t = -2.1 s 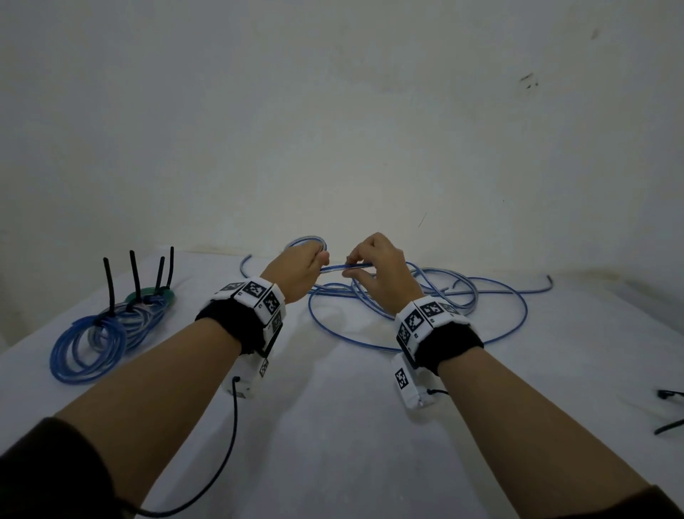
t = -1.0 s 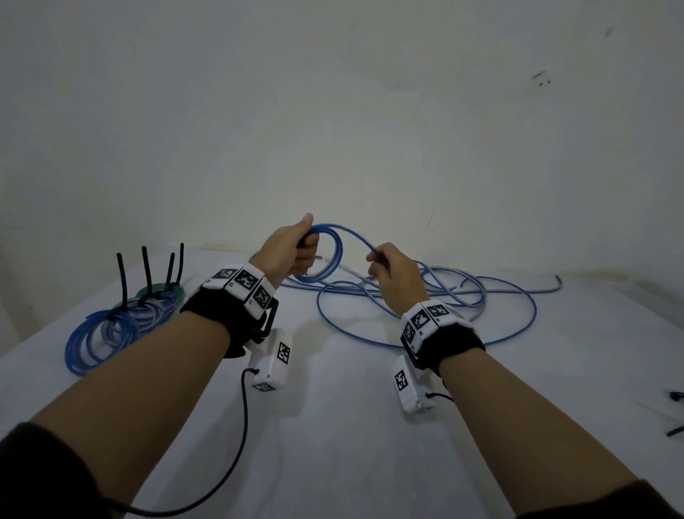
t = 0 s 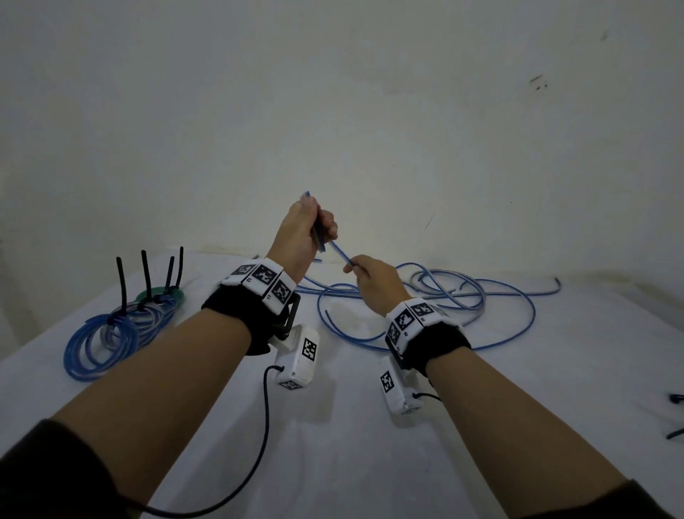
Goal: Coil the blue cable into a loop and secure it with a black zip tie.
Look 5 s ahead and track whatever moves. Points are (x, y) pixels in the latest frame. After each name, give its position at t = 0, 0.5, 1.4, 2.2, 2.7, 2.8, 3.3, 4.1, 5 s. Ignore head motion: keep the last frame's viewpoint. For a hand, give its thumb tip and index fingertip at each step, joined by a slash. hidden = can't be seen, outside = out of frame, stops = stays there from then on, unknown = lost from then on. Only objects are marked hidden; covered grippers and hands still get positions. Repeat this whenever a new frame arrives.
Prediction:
blue cable: (324, 235) (304, 228) (345, 265) (328, 244) (350, 250) (352, 251) (397, 285) (553, 313) (620, 359)
left hand: (309, 198)/(321, 213) (326, 238)/(315, 253) (329, 229)/(321, 252) (312, 214)/(327, 227) (348, 224)/(355, 246) (354, 226)/(354, 253) (394, 230)/(392, 263) (541, 275)/(553, 294) (612, 318)/(614, 341)
right hand: (357, 267)/(348, 271) (352, 271)/(357, 267) (375, 257)/(374, 262) (340, 279)/(339, 279) (345, 281)/(346, 284) (360, 272)/(363, 271) (393, 252)/(397, 245) (565, 272)/(567, 271) outside

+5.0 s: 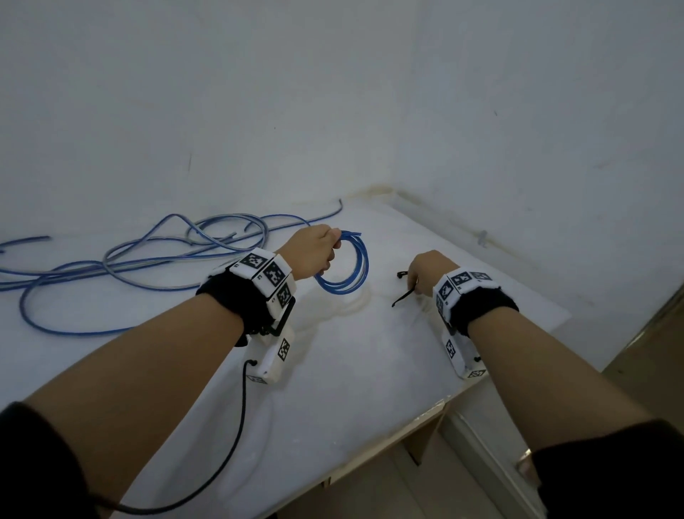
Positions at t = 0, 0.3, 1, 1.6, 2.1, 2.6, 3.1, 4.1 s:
blue cable: (344, 263) (323, 253) (154, 225) (71, 242) (80, 242) (107, 248) (104, 254) (90, 257)
black zip tie: (406, 291) (381, 253) (170, 199) (81, 192) (99, 196) (115, 206) (109, 219) (103, 218)
left hand: (335, 228)/(336, 248) (312, 219)/(314, 238) (127, 193)/(137, 217) (38, 190)/(61, 201) (66, 197)/(71, 205) (98, 199)/(99, 201) (94, 201)/(96, 205) (83, 206)/(86, 209)
right hand: (418, 288)/(410, 288) (392, 263)/(392, 266) (167, 216)/(161, 231) (76, 199)/(57, 205) (88, 201)/(82, 195) (113, 198)/(111, 202) (110, 212)/(106, 220) (98, 202)/(101, 207)

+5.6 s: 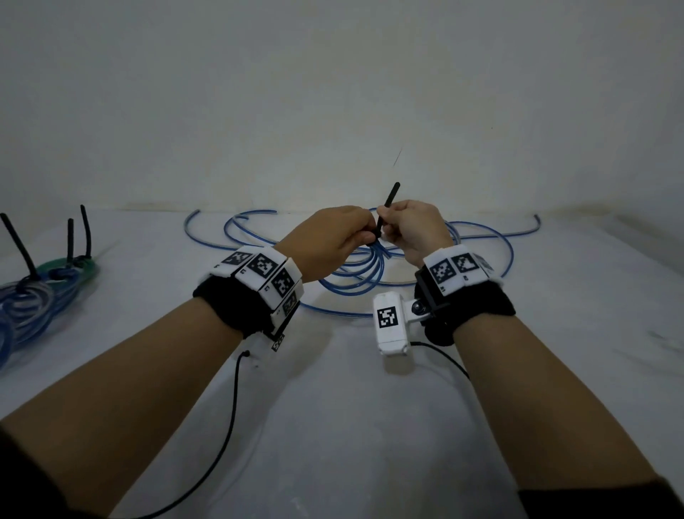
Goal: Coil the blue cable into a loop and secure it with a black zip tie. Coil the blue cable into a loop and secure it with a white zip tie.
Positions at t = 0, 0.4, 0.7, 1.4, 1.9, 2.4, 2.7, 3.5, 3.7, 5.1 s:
blue cable: (354, 268) (334, 270) (259, 249) outside outside outside stops
black zip tie: (385, 210) (364, 207) (249, 187) outside outside outside stops
blue cable: hidden hidden hidden hidden hidden hidden hidden (316, 245) (309, 230) (306, 164)
left hand: (369, 228)/(370, 230) (351, 224)/(348, 229) (263, 202)/(263, 208) outside outside outside (148, 173)/(151, 181) (283, 252)/(289, 255) (294, 227)/(305, 228) (249, 152)/(269, 165)
right hand: (378, 212)/(383, 216) (359, 200)/(364, 206) (282, 200)/(276, 217) (6, 261)/outside outside (44, 299)/(77, 305) (241, 269)/(258, 274) (353, 244)/(342, 245) (319, 235)/(314, 222) (356, 228)/(342, 211)

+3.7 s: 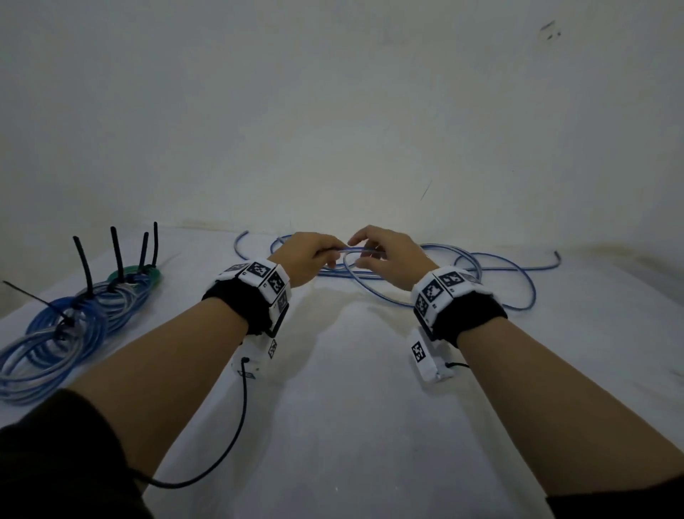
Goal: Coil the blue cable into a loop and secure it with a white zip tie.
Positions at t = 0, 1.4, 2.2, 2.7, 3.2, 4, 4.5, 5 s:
blue cable: (348, 253) (352, 198) (324, 241) (342, 245) (344, 225) (299, 204) (283, 205) (288, 213)
left hand: (336, 250)/(344, 251) (309, 187)/(325, 198) (323, 223)/(323, 239) (335, 242)/(334, 264) (321, 203)/(320, 224) (303, 191)/(311, 206) (289, 208)/(292, 218) (302, 222)/(298, 236)
right hand: (357, 258)/(353, 246) (389, 253)/(377, 238) (330, 260)/(322, 259) (346, 243)/(348, 240) (370, 243)/(369, 235) (324, 240)/(312, 242) (344, 255)/(337, 250) (323, 248)/(314, 243)

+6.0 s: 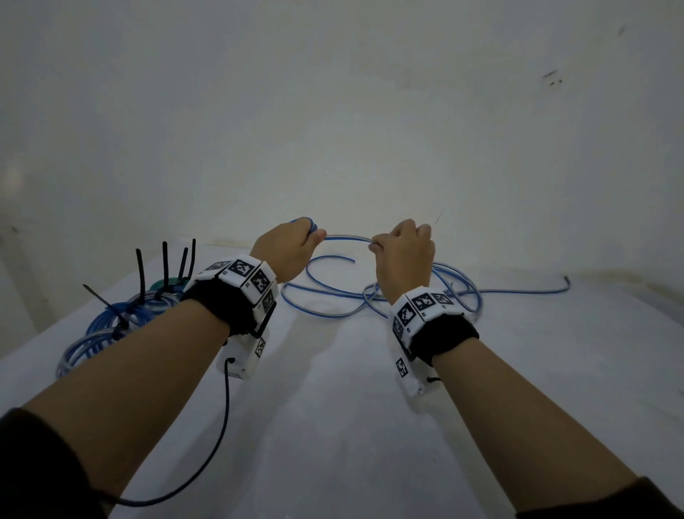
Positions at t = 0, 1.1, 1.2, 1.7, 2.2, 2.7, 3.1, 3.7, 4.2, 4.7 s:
blue cable: (325, 235) (308, 232) (309, 234) (309, 243) (308, 219) (309, 211) (304, 224) (305, 229) (335, 258) (333, 265)
left hand: (319, 227)/(306, 242) (310, 231)/(295, 249) (306, 236)/(300, 256) (298, 214)/(291, 242) (282, 196)/(291, 211) (307, 184)/(315, 194) (320, 229)/(313, 242) (324, 240)/(312, 248) (325, 248)/(319, 270) (342, 248)/(324, 266)
right hand: (380, 240)/(378, 240) (351, 249)/(349, 257) (348, 244)/(343, 256) (351, 236)/(349, 234) (375, 244)/(362, 231) (352, 251)/(339, 246) (333, 273)/(332, 260) (346, 266)/(351, 268) (353, 262)/(350, 264) (358, 262)/(354, 263)

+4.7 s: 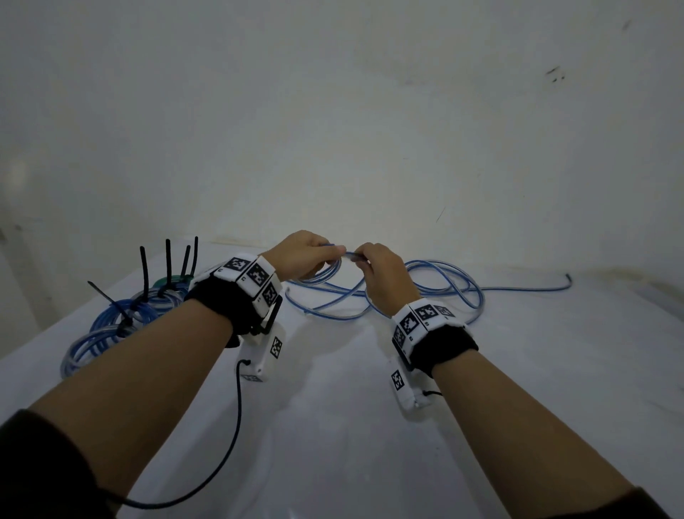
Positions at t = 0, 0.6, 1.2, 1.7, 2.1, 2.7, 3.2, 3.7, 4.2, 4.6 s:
blue cable: (335, 262) (332, 238) (333, 238) (345, 248) (384, 265) (505, 287) (627, 341) (653, 356) (609, 327) (514, 283)
white zip tie: hidden hidden hidden hidden hidden hidden hidden outside outside (609, 305)
left hand: (344, 246)/(326, 263) (318, 206)/(316, 226) (315, 202)/(331, 220) (351, 219)/(356, 237) (384, 223)/(377, 254) (496, 248)/(504, 268) (625, 304)/(630, 324) (646, 318)/(652, 337) (599, 292)/(607, 310) (504, 252)/(511, 269)
right hand: (360, 260)/(356, 261) (386, 270)/(377, 261) (349, 274)/(344, 276) (362, 260)/(364, 267) (394, 248)/(382, 233) (522, 253)/(502, 252) (665, 311)/(641, 320) outside outside (606, 301)/(609, 304)

